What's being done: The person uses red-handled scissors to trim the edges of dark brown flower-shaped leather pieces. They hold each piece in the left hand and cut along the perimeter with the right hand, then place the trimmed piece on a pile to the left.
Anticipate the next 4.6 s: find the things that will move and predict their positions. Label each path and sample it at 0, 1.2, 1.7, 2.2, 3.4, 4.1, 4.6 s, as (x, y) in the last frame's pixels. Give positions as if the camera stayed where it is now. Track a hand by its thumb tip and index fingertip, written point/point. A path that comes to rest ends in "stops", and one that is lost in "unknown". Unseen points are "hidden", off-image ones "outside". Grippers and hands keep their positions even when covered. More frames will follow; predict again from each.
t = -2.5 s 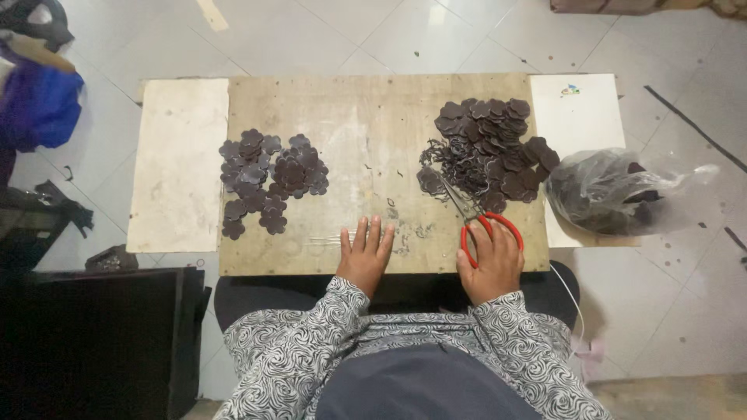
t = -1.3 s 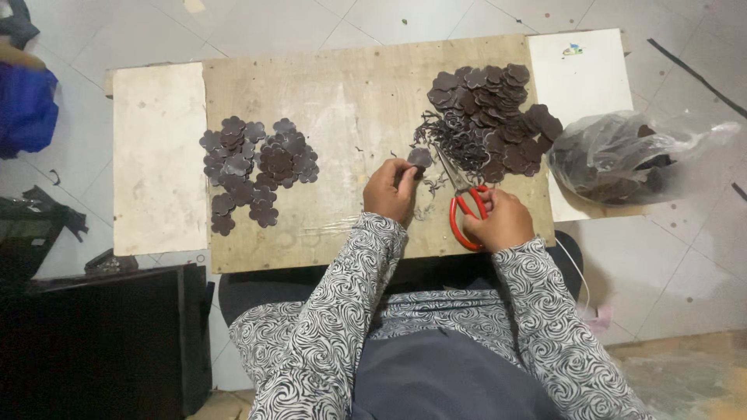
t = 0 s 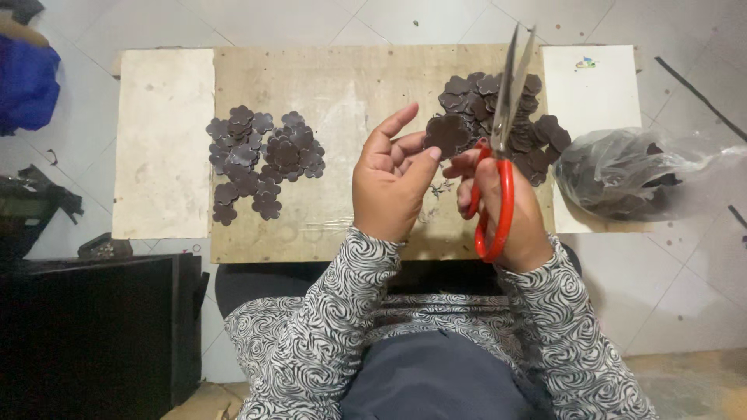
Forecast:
red-handled scissors: (500, 154) (495, 175) (461, 206) (442, 222) (442, 214) (498, 88) (449, 221)
dark brown leather flower piece: (447, 134) (434, 173) (411, 150) (420, 149) (424, 149) (401, 138) (412, 143)
left hand: (433, 154)/(413, 109) (431, 180)/(431, 163) (399, 160)/(400, 151) (406, 162)/(403, 158) (411, 161)/(406, 157) (391, 150)/(385, 149) (400, 157)/(396, 154)
right hand: (488, 164)/(464, 163) (452, 196)/(458, 186) (448, 220)/(423, 208) (429, 242)/(412, 226) (433, 223)/(411, 225) (485, 114)/(503, 120) (440, 240)/(422, 231)

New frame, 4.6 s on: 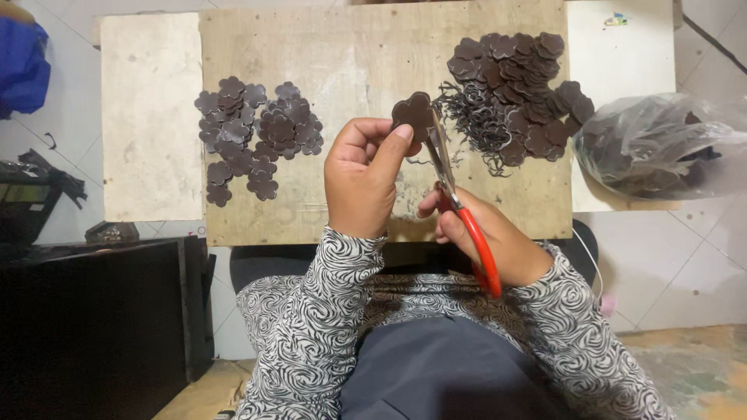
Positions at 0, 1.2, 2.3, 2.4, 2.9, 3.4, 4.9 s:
dark brown leather flower piece: (414, 118) (437, 133) (437, 136) (436, 134) (437, 131) (433, 132) (434, 139)
left hand: (403, 133)/(399, 130) (427, 147)/(422, 147) (429, 150)/(419, 148) (428, 148)/(418, 147) (430, 146)/(420, 145) (425, 149)/(416, 146) (423, 149)/(411, 132)
right hand: (443, 218)/(425, 208) (446, 208)/(418, 211) (447, 212)/(417, 213) (445, 211)/(415, 212) (445, 206)/(419, 210) (443, 203)/(421, 219) (449, 213)/(434, 230)

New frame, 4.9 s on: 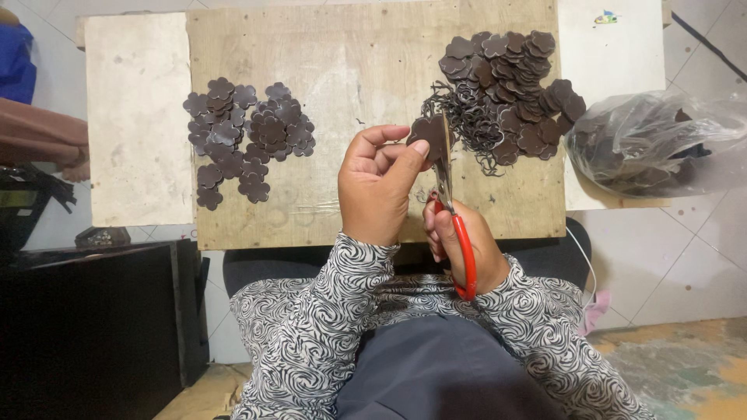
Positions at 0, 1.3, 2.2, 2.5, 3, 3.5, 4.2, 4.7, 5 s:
red-handled scissors: (448, 204) (435, 203) (447, 204) (450, 203) (447, 203) (431, 200) (423, 206) stops
dark brown leather flower piece: (430, 139) (420, 140) (430, 142) (432, 140) (430, 141) (414, 140) (407, 147) (404, 146) (400, 139)
left hand: (418, 149)/(406, 132) (410, 153)/(391, 125) (421, 153)/(400, 126) (424, 151)/(406, 125) (424, 150)/(415, 137) (409, 150)/(402, 136) (400, 157)/(393, 143) (397, 157)/(388, 143) (392, 151)/(382, 138)
right hand: (445, 212)/(430, 230) (430, 212)/(414, 221) (442, 211)/(425, 226) (445, 209)/(430, 225) (441, 211)/(427, 227) (423, 207)/(414, 222) (416, 212)/(406, 229) (412, 216)/(400, 223) (410, 218)/(399, 218)

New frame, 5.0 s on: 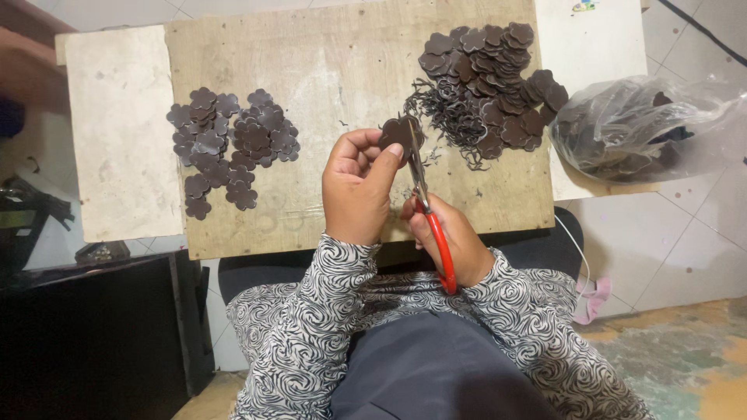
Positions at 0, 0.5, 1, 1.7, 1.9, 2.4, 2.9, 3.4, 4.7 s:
red-handled scissors: (425, 203) (427, 205) (447, 173) (451, 172) (454, 176) (481, 177) (510, 152) (512, 157) (504, 179)
dark brown leather flower piece: (402, 138) (371, 111) (372, 111) (385, 117) (384, 117) (420, 132) (446, 166) (452, 178) (438, 199)
left hand: (395, 150)/(384, 137) (369, 127)/(354, 116) (370, 125)/(355, 113) (382, 133)/(369, 119) (382, 133)/(370, 120) (412, 149)/(403, 137) (492, 258)/(477, 229) (290, 182)/(265, 170) (436, 214)/(423, 188)
right hand: (415, 217)/(405, 217) (417, 221)/(414, 217) (437, 191)/(459, 186) (447, 198)/(467, 174) (448, 199)/(464, 180) (461, 192)/(459, 191) (459, 167)/(475, 159) (465, 176)/(479, 168) (450, 196)/(464, 187)

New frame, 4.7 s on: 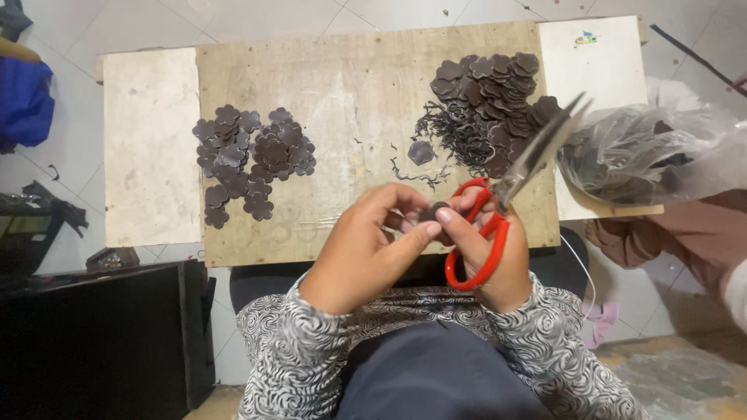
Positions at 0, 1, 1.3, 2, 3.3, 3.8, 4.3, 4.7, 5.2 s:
red-handled scissors: (500, 198) (443, 240) (446, 240) (446, 240) (447, 235) (447, 233) (447, 235) (447, 234) (449, 227)
dark brown leather flower piece: (435, 217) (405, 172) (415, 184) (422, 193) (426, 196) (427, 195) (428, 198) (428, 200) (433, 195)
left hand: (435, 232)/(421, 206) (399, 183)/(391, 172) (409, 190)/(403, 179) (416, 199)/(410, 185) (422, 200)/(420, 199) (424, 191)/(423, 189) (423, 192)/(426, 190) (424, 196)/(425, 193) (429, 196)/(428, 198)
right hand: (447, 215)/(461, 205) (426, 262)/(417, 247) (431, 261)/(416, 246) (446, 254)/(415, 244) (454, 251)/(414, 242) (457, 249)/(421, 252) (459, 251)/(419, 251) (453, 246)/(421, 253) (449, 236)/(429, 249)

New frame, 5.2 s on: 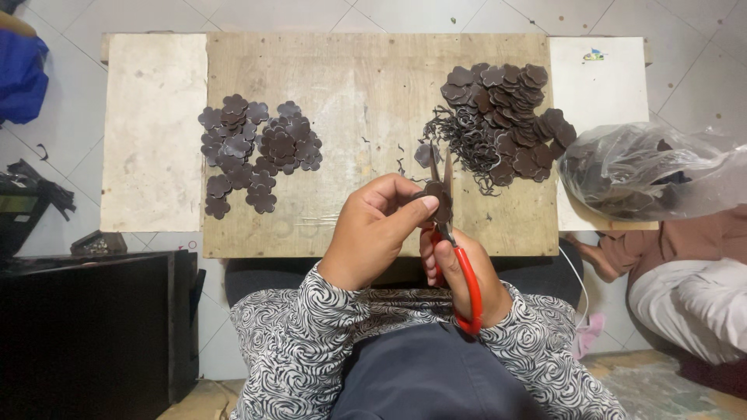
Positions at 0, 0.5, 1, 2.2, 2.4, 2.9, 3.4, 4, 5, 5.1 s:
red-handled scissors: (446, 234) (446, 234) (453, 233) (446, 238) (445, 241) (445, 246) (444, 240) (427, 244) (441, 236) (442, 234)
dark brown leather flower piece: (432, 202) (431, 202) (435, 198) (422, 188) (424, 186) (424, 200) (425, 206) (411, 205) (424, 198) (426, 199)
left hand: (428, 202)/(427, 205) (426, 200)/(425, 203) (429, 213)/(427, 192) (416, 210)/(410, 203) (414, 194)/(411, 180) (418, 200)/(417, 186) (419, 203)/(420, 192) (404, 202)/(403, 188) (421, 195)/(416, 184) (421, 195)/(418, 184)
right hand: (445, 243)/(425, 255) (443, 243)/(429, 257) (450, 240)/(431, 255) (446, 257)/(411, 249) (446, 262)/(416, 257) (448, 271)/(414, 251) (451, 260)/(418, 256) (423, 262)/(403, 257) (445, 251)/(414, 258) (447, 249)/(417, 258)

